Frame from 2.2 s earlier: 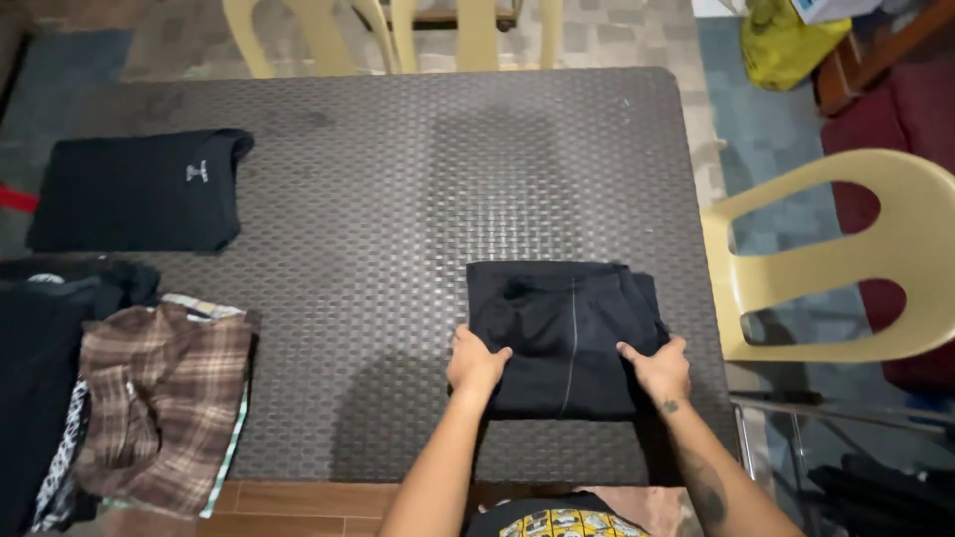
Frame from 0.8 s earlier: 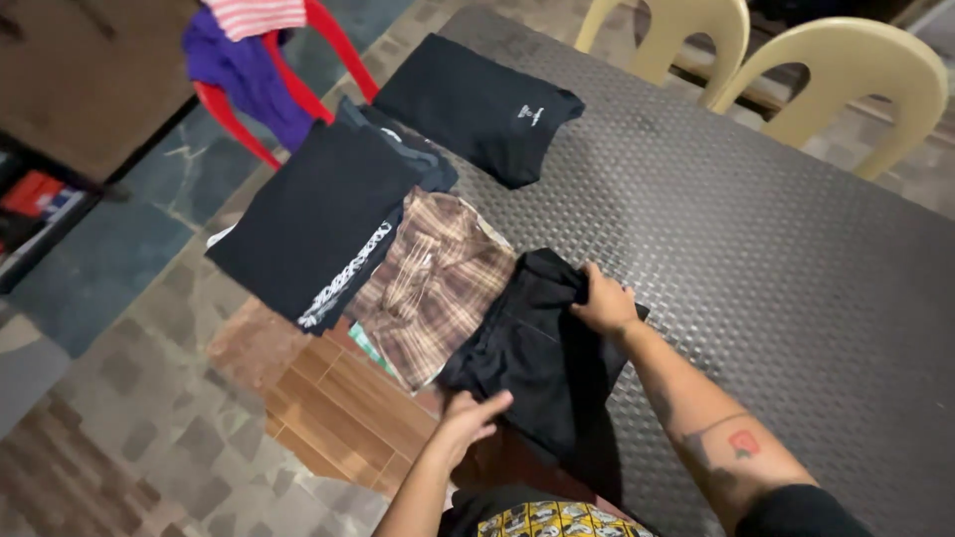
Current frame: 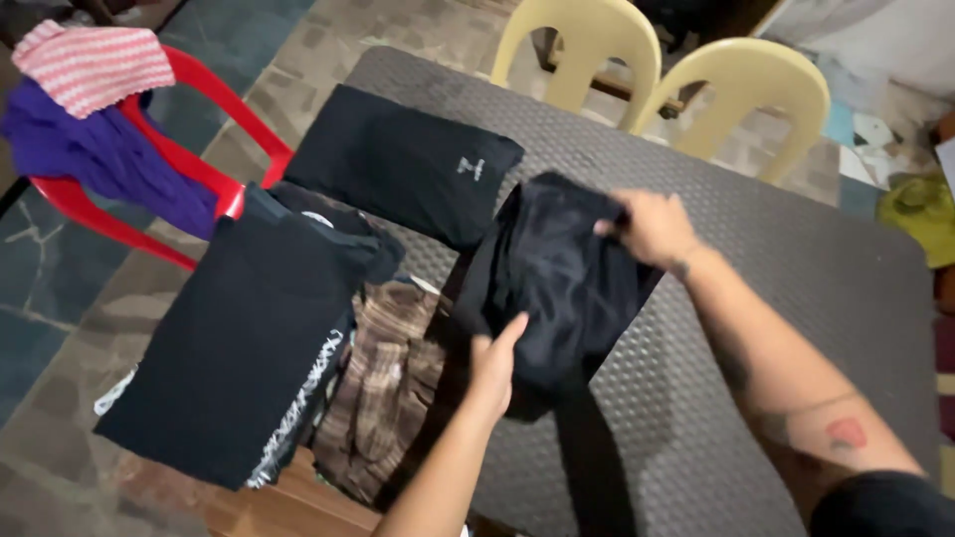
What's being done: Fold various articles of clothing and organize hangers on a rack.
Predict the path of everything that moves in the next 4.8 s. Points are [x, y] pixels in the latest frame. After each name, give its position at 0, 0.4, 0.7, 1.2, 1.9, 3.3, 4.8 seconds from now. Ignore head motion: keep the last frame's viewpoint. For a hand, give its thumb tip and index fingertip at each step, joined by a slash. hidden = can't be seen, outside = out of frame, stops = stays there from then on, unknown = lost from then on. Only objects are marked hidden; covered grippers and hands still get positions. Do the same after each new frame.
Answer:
folded black shorts: [555, 283] [585, 218] [571, 222] [563, 248] hidden hidden hidden
left hand: [525, 316]/[514, 307] [551, 274]/[522, 230] [554, 290]/[532, 254] [599, 355]/[593, 307] outside outside outside
right hand: [594, 231]/[607, 209] [549, 278]/[566, 239] [548, 293]/[559, 254] [651, 404]/[677, 374] outside outside outside

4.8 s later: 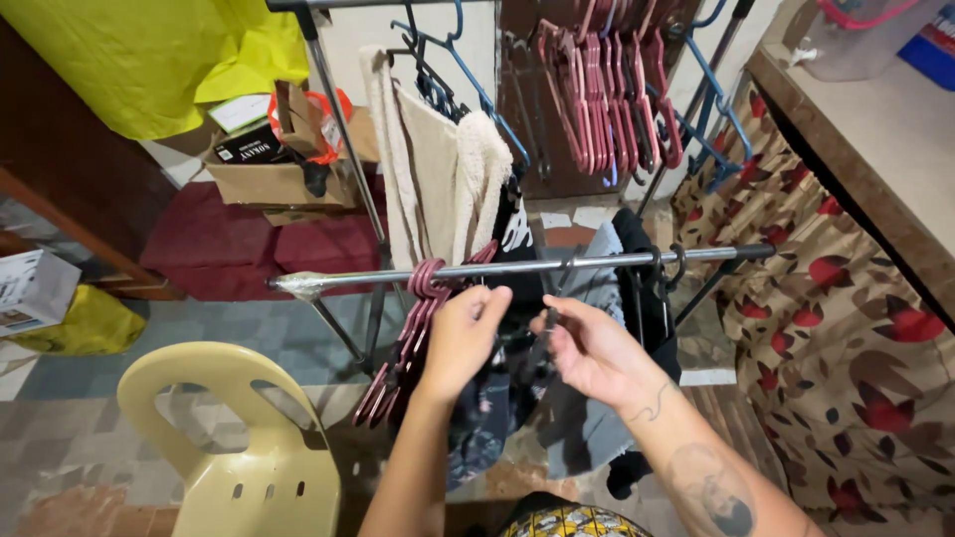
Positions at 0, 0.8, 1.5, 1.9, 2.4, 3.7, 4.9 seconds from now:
navy leaf-print shorts: [480, 418] [525, 395] [517, 393] [521, 385] [536, 351] [552, 295] [553, 292]
black plastic hanger: [548, 325] [667, 303] [586, 117] [595, 75] [566, 68] [570, 55] [570, 55]
dark pink plastic hanger: hidden hidden hidden hidden hidden [593, 56] [613, 44]
left hand: [503, 293]/[490, 321] [530, 270]/[521, 273] [543, 276]/[537, 277] [532, 285]/[522, 282] [567, 258]/[553, 242] [580, 154]/[568, 154] [575, 145]/[551, 152]
right hand: [555, 295]/[552, 312] [683, 291]/[638, 292] [583, 130]/[559, 127] [597, 93]/[602, 106] [554, 81]/[567, 94] [591, 133]/[603, 134] [651, 81]/[652, 83]

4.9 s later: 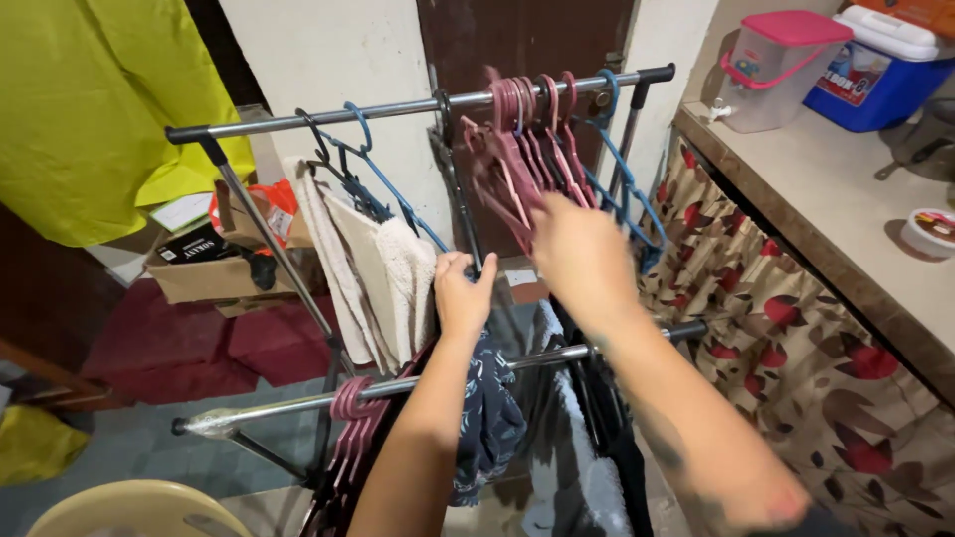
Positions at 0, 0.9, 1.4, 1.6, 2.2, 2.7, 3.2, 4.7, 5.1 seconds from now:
navy leaf-print shorts: [489, 410] [492, 416] [492, 416] [491, 417] [491, 420] [494, 423] [494, 423] [484, 404] [509, 463]
dark pink plastic hanger: [507, 172] [658, 152] [635, 162] [591, 153] [545, 176] [556, 175] [554, 177] hidden hidden
light pink plastic hanger: [512, 176] [512, 176] [512, 176] [512, 176] [512, 176] [512, 176] [512, 176] [465, 165] [498, 215]
light pink plastic hanger: [564, 161] [564, 161] [564, 161] [564, 161] [564, 161] [564, 161] [564, 161] [548, 173] [550, 192]
left hand: [494, 255]/[473, 261] [496, 262]/[478, 257] [497, 263]/[478, 258] [495, 264]/[476, 259] [487, 263]/[472, 262] [492, 268]/[473, 266] [498, 273]/[462, 260] [488, 214]/[483, 230] [536, 278]/[532, 283]
right hand: [544, 210]/[548, 209] [726, 202]/[733, 184] [681, 185]/[682, 169] [620, 174]/[620, 164] [552, 217]/[559, 207] [571, 211]/[569, 211] [552, 213]/[553, 220] [558, 236]/[566, 258] [566, 263]/[567, 280]

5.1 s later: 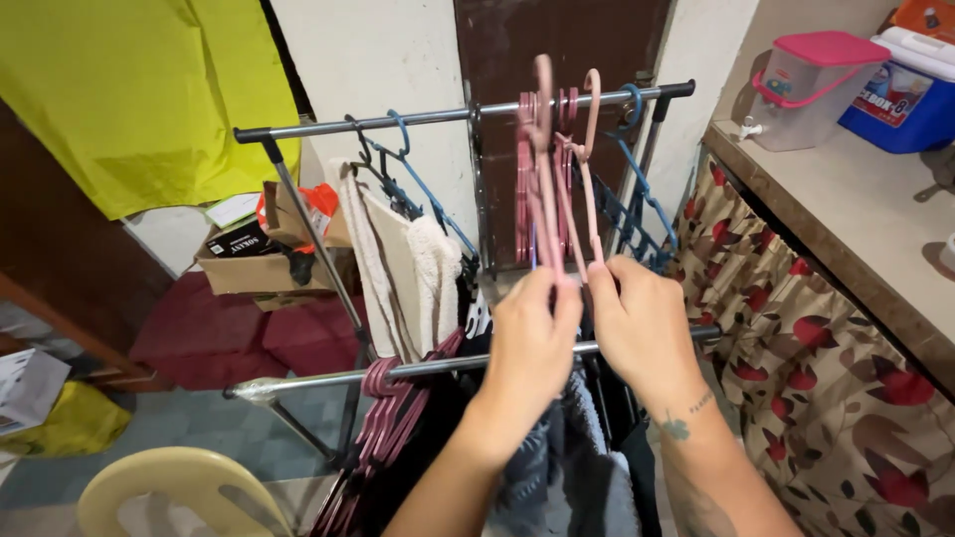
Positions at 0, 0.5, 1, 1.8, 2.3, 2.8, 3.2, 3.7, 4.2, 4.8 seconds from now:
navy leaf-print shorts: [534, 455] [571, 476] [582, 430] [557, 408] [545, 407] [538, 423] [543, 419] [531, 435] [530, 431] [572, 482]
light pink plastic hanger: [548, 201] [625, 195] [619, 200] [636, 164] [622, 170] stops
light pink plastic hanger: [586, 194] [645, 196] [628, 200] [649, 163] [635, 170] stops
brown plastic hanger: hidden hidden hidden hidden hidden [553, 179] [551, 177] [555, 180] [589, 170] [706, 194]
lavender plastic hanger: [547, 201] [547, 201] [547, 201] [547, 201] [547, 201] [547, 201] [544, 194] [539, 206] [541, 186] [570, 145]
left hand: [567, 279]/[563, 284] [626, 279]/[633, 272] [618, 245]/[627, 244] [576, 236]/[571, 234] [553, 249]/[544, 237] [553, 279]/[542, 278] [559, 265]/[551, 281] [564, 273]/[549, 283] [563, 248]/[555, 267] [602, 322]/[579, 350]
right hand: [597, 266]/[597, 284] [643, 272]/[631, 282] [633, 247]/[619, 260] [650, 199]/[637, 217] [590, 221]/[589, 210] [556, 243]/[556, 246] [555, 231]/[562, 252] [568, 223]/[574, 245] [599, 235]/[605, 259] [749, 263]/[722, 288]

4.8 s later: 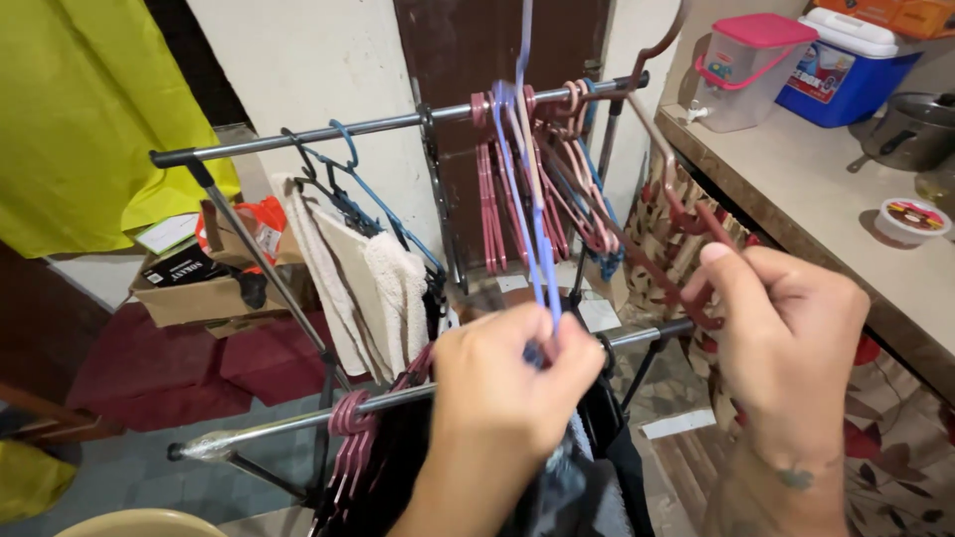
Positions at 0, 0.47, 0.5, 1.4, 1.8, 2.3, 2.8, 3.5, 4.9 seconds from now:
navy leaf-print shorts: [560, 485] [560, 474] [563, 474] [582, 475] [548, 412] [558, 428] [563, 446] [550, 428] [537, 435]
light pink plastic hanger: [582, 179] [582, 179] [582, 179] [582, 179] [582, 179] [582, 176] [585, 192] [550, 177] [549, 172]
light pink plastic hanger: [592, 179] [592, 179] [592, 179] [592, 179] [592, 179] [593, 177] [596, 194] [558, 177] [557, 171]
brown plastic hanger: [664, 186] [577, 158] [573, 158] [560, 166] [555, 170] [555, 170] [555, 170] hidden hidden
lavender plastic hanger: hidden [584, 192] [584, 193] [677, 167] [686, 207] [715, 244] [717, 293] [635, 202] [639, 183]
left hand: [575, 322]/[555, 351] [573, 320]/[549, 346] [575, 320]/[552, 346] [661, 322]/[637, 322] [563, 222]/[566, 211] [564, 236]/[565, 239] [588, 247]/[546, 220] [554, 238]/[549, 247] [561, 279]/[554, 280]
right hand: [709, 250]/[686, 276] [591, 189]/[600, 205] [591, 191]/[599, 206] [650, 228]/[635, 226] [667, 264]/[652, 270] [668, 311]/[654, 318] [664, 338]/[650, 348] [627, 238]/[616, 244] [648, 225]/[652, 241]

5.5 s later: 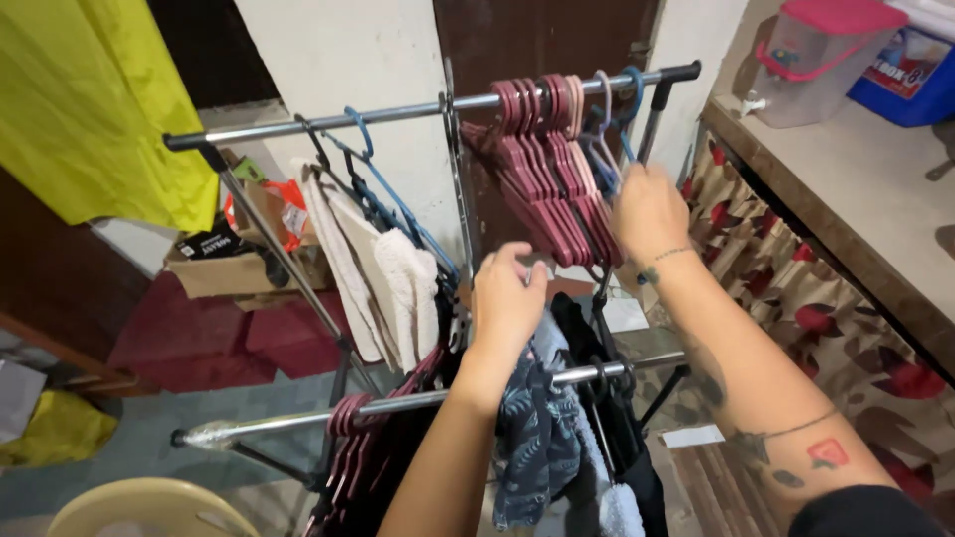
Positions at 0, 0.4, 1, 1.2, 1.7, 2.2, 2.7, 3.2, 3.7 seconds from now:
navy leaf-print shorts: [537, 436] [545, 422] [540, 414] [541, 413] [544, 416] [545, 416] [537, 414] [545, 419] [551, 428]
black plastic hanger: [558, 172] [558, 172] [558, 172] [550, 162] [539, 173] [513, 243] [727, 230] [630, 217] [587, 186]
bunch of dark pink hangers: [545, 186] [531, 174] [539, 173] [534, 172] [524, 185] [531, 193] [528, 192] [536, 190] [540, 191]
left hand: [542, 265]/[528, 252] [568, 260]/[523, 232] [576, 261]/[537, 233] [578, 263]/[540, 233] [573, 262]/[531, 242] [558, 262]/[545, 267] [551, 260]/[542, 266] [590, 259]/[537, 259] [571, 267]/[531, 234]
right hand: [613, 200]/[618, 199] [563, 224]/[566, 223] [592, 214]/[591, 202] [595, 210]/[593, 205] [559, 225]/[567, 218] [642, 251]/[637, 224] [786, 308]/[794, 259] [664, 236]/[660, 209] [601, 221]/[607, 203]

